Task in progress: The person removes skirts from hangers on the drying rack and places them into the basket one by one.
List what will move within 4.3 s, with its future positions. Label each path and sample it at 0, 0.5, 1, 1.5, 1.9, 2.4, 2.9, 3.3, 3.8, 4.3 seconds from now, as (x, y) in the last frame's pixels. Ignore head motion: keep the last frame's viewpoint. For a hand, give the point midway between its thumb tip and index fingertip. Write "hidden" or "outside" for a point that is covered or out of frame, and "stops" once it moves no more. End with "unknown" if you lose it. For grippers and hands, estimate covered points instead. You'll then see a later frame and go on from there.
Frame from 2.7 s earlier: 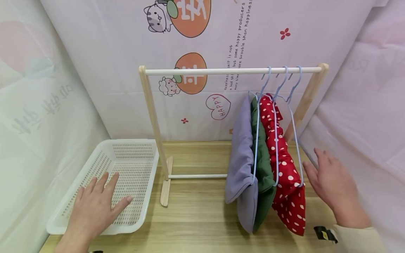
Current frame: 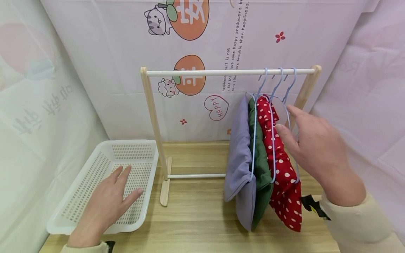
left hand: (140, 178) (146, 172) (149, 167) (150, 162) (153, 155) (157, 147) (158, 141) (161, 137) (167, 137) (167, 137)
right hand: (287, 118) (275, 116) (270, 118) (266, 115) (266, 113) (265, 113) (266, 112) (266, 113) (266, 118) (263, 113)

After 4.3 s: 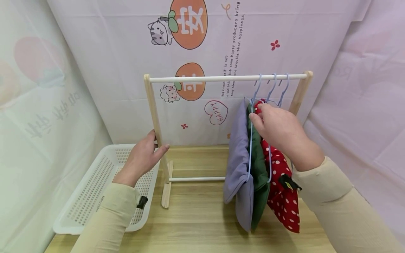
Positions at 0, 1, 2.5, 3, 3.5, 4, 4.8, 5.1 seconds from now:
lavender skirt: (238, 164) (238, 164) (231, 164) (227, 164) (224, 163) (221, 164) (215, 165) (213, 165)
light blue hanger: (252, 122) (251, 124) (244, 123) (239, 123) (234, 124) (229, 125) (222, 126) (220, 126)
right hand: (258, 116) (254, 111) (249, 117) (243, 115) (237, 113) (233, 113) (226, 116) (223, 114)

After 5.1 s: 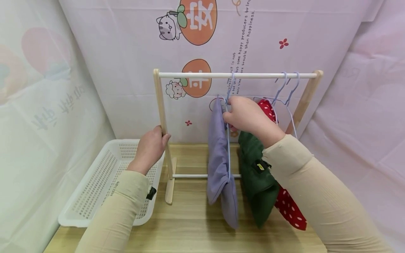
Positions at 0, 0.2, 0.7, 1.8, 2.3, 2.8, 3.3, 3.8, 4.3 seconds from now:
lavender skirt: (220, 162) (218, 162) (214, 161) (207, 160) (203, 160) (201, 159) (200, 158) (202, 159) (205, 160)
light blue hanger: (228, 124) (226, 124) (221, 123) (213, 123) (209, 123) stops
right hand: (232, 112) (229, 111) (225, 112) (216, 113) (213, 114) (211, 114) (209, 113) (207, 108) (210, 108)

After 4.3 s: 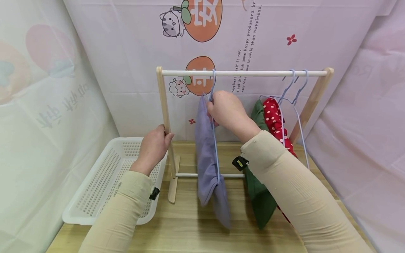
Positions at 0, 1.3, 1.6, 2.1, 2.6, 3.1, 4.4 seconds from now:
left hand: (174, 134) (174, 134) (174, 130) (170, 126) (182, 130) (192, 138) (205, 149)

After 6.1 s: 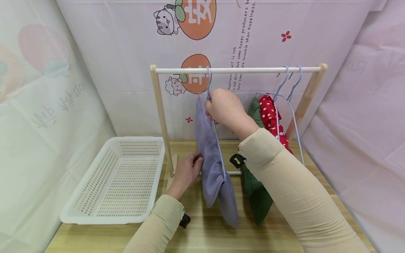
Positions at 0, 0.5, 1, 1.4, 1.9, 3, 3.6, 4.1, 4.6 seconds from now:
left hand: (205, 156) (206, 159) (207, 162) (208, 163) (208, 164) (210, 166) (207, 166) (204, 166) (202, 165)

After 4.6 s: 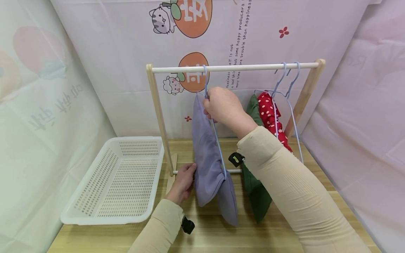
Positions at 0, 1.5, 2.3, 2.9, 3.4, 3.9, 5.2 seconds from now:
light blue hanger: (213, 121) (215, 121) (215, 122) (217, 121) (217, 121) (218, 121) (221, 121)
left hand: (201, 164) (195, 163) (193, 161) (194, 162) (194, 159) (189, 156) (179, 147)

